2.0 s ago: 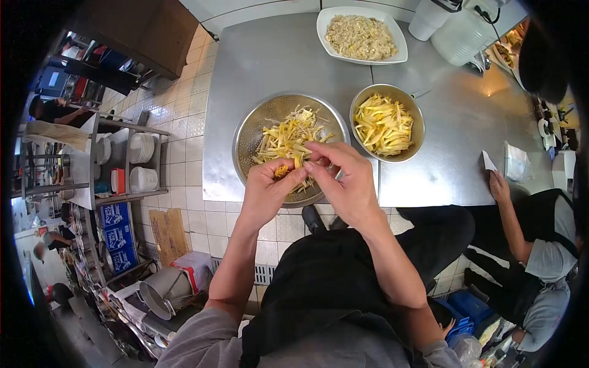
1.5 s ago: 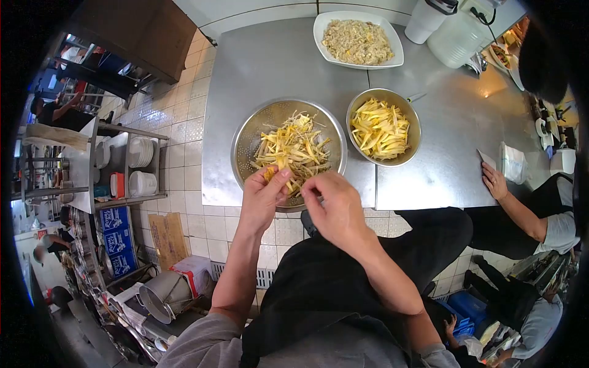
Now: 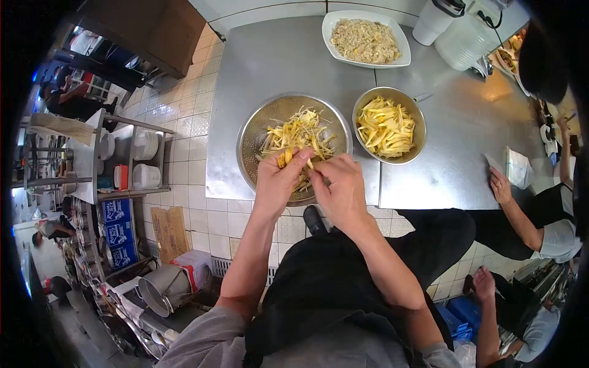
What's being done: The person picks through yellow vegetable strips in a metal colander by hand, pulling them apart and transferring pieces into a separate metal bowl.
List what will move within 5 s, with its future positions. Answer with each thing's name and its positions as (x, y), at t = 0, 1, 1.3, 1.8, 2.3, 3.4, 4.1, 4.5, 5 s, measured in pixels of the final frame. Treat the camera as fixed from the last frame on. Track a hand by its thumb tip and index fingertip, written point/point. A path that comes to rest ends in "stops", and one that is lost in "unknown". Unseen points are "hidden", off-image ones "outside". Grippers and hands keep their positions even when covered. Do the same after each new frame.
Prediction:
small bunch of yellow vegetable strips: (288, 157) (283, 157) (277, 141) (369, 121) hidden hidden hidden hidden hidden
left hand: (305, 152)/(310, 156) (298, 151)/(299, 159) (286, 131)/(292, 138) (370, 127)/(365, 110) (284, 137)/(280, 130) (296, 167)/(295, 160) (277, 165)/(271, 151) (289, 164)/(293, 161) (254, 153)/(271, 168)
right hand: (314, 173)/(314, 168) (315, 187)/(319, 185) (320, 184)/(320, 183) (316, 186)/(317, 174) (319, 182)/(318, 175) (303, 159)/(295, 148) (301, 160)/(302, 156) (303, 159)/(302, 155) (298, 195)/(299, 191)

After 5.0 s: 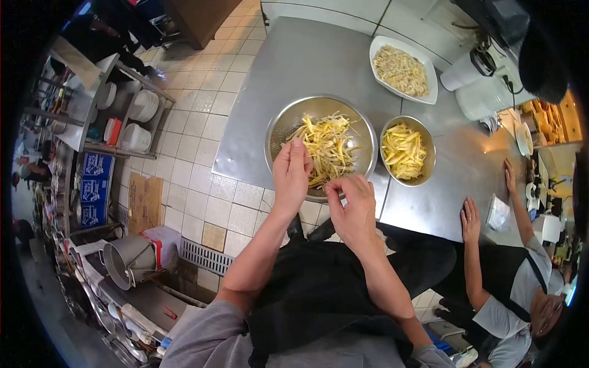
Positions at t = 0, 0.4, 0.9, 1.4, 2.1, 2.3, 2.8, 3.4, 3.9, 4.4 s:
small bunch of yellow vegetable strips: hidden hidden (307, 124) (307, 119) (324, 151) (326, 152) (326, 155) (294, 110) (308, 119) (318, 150)
left hand: (295, 140)/(306, 159) (317, 162)/(317, 177) (293, 119)/(304, 127) (312, 122)/(301, 123) (332, 159)/(333, 159) (333, 162)/(333, 163) (333, 152)/(333, 169) (307, 104)/(308, 116) (317, 121)/(306, 120) (333, 154)/(325, 154)
right hand: (328, 191)/(331, 187) (330, 191)/(334, 188) (334, 185)/(339, 188) (336, 176)/(342, 180) (344, 152)/(342, 141) (347, 158)/(345, 151) (343, 164)/(347, 164) (339, 177)/(341, 178) (347, 171)/(345, 165) (351, 149)/(351, 137)

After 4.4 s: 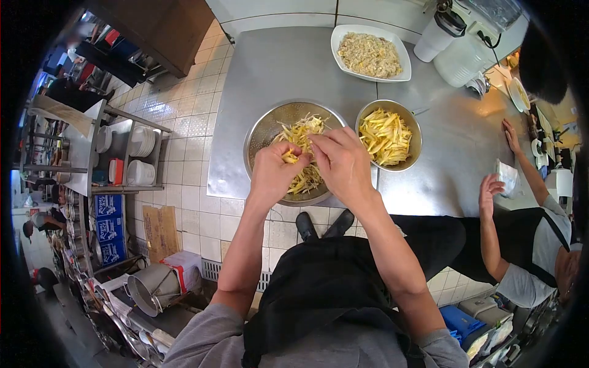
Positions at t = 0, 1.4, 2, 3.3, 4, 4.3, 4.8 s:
small bunch of yellow vegetable strips: (291, 156) (383, 127) hidden hidden hidden hidden hidden
yellow vegetable strip: hidden hidden hidden (318, 154) (340, 115) hidden hidden
left hand: (306, 157)/(298, 159) (387, 136)/(379, 125) (323, 149)/(315, 152) (319, 161)/(317, 154) (347, 124)/(343, 121) (336, 120)/(332, 116) (273, 155)/(271, 151)
right hand: (317, 150)/(314, 138) (321, 187)/(325, 180) (331, 180)/(332, 176) (329, 156)/(328, 149) (325, 180)/(329, 180) (325, 181)/(328, 180) (331, 186)/(327, 180)

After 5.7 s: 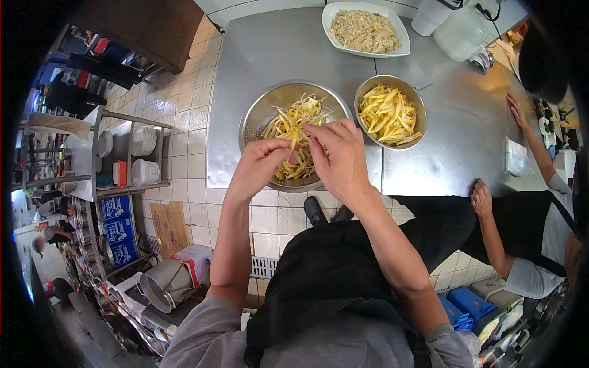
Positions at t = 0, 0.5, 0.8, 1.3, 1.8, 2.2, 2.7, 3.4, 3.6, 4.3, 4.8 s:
small bunch of yellow vegetable strips: (294, 140) (304, 148) (300, 151) (284, 142) (292, 144) (262, 102) (269, 115) (280, 135) (287, 141) (294, 150) (254, 136)
left hand: (286, 150)/(294, 153) (301, 152)/(309, 155) (303, 154)/(307, 163) (281, 124)/(285, 130) (287, 133)/(290, 141) (270, 100)/(274, 101) (280, 123)/(280, 116) (283, 142)/(280, 143) (293, 149)/(293, 148) (292, 136)/(301, 141) (265, 135)/(270, 135)
right hand: (315, 145)/(310, 131) (315, 150)/(315, 145) (313, 166)/(315, 164) (311, 160)/(313, 153) (308, 169)/(308, 167) (316, 165)/(316, 166) (319, 160)/(318, 155) (312, 144)/(311, 134) (312, 144)/(312, 136) (312, 166)/(315, 165) (331, 161)/(328, 154)

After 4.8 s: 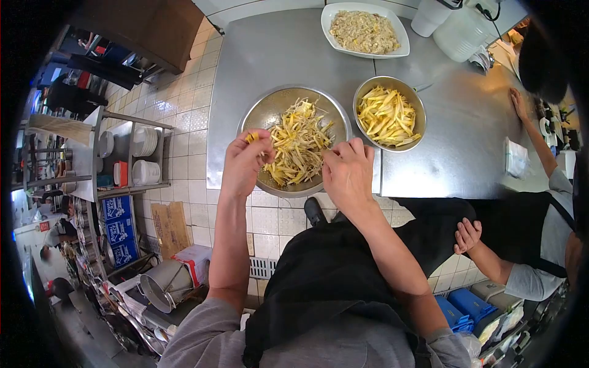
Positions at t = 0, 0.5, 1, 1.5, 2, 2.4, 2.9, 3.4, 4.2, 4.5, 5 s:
small bunch of yellow vegetable strips: (252, 138) (293, 173) (283, 159) (282, 162) (261, 145) (284, 125) (387, 99) hidden hidden hidden hidden
yellow vegetable strip: hidden hidden hidden hidden hidden hidden hidden hidden (294, 130) (297, 145) (295, 161)
left hand: (263, 138)/(268, 137) (295, 178)/(289, 174) (288, 164)/(288, 167) (295, 159)/(297, 170) (273, 134)/(282, 141) (285, 112)/(299, 112) (395, 102)/(387, 98) (275, 137)/(272, 127) (289, 131)/(297, 128) (291, 138)/(299, 137) (299, 143)/(306, 152)
right hand: (329, 163)/(326, 156) (330, 164)/(325, 153) (312, 159)/(310, 152) (311, 165)/(311, 160) (303, 180)/(307, 181) (319, 171)/(320, 170) (320, 177)/(319, 166) (320, 167)/(321, 158) (318, 158)/(318, 148) (308, 164)/(311, 155) (309, 176)/(310, 172)

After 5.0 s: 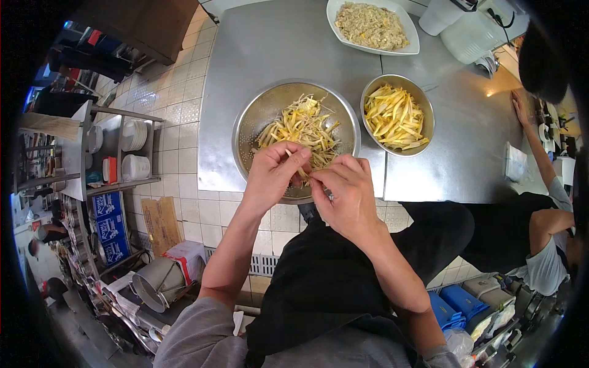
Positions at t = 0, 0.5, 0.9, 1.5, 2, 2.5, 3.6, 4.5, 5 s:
yellow vegetable strip: (298, 166) (298, 196) hidden hidden hidden hidden hidden hidden hidden
left hand: (303, 146)/(310, 156) (305, 171)/(317, 188) (316, 132)/(325, 133) (299, 146)/(297, 121) (288, 146)/(290, 121) (281, 144)/(276, 121) (267, 146)/(262, 144) (309, 145)/(300, 143) (306, 161)/(305, 158)
right hand: (314, 183)/(316, 179) (324, 180)/(322, 175) (332, 164)/(333, 162) (331, 171)/(331, 165) (326, 169)/(326, 162) (334, 167)/(334, 159) (335, 176)/(330, 170) (345, 164)/(344, 155) (327, 152)/(326, 137)

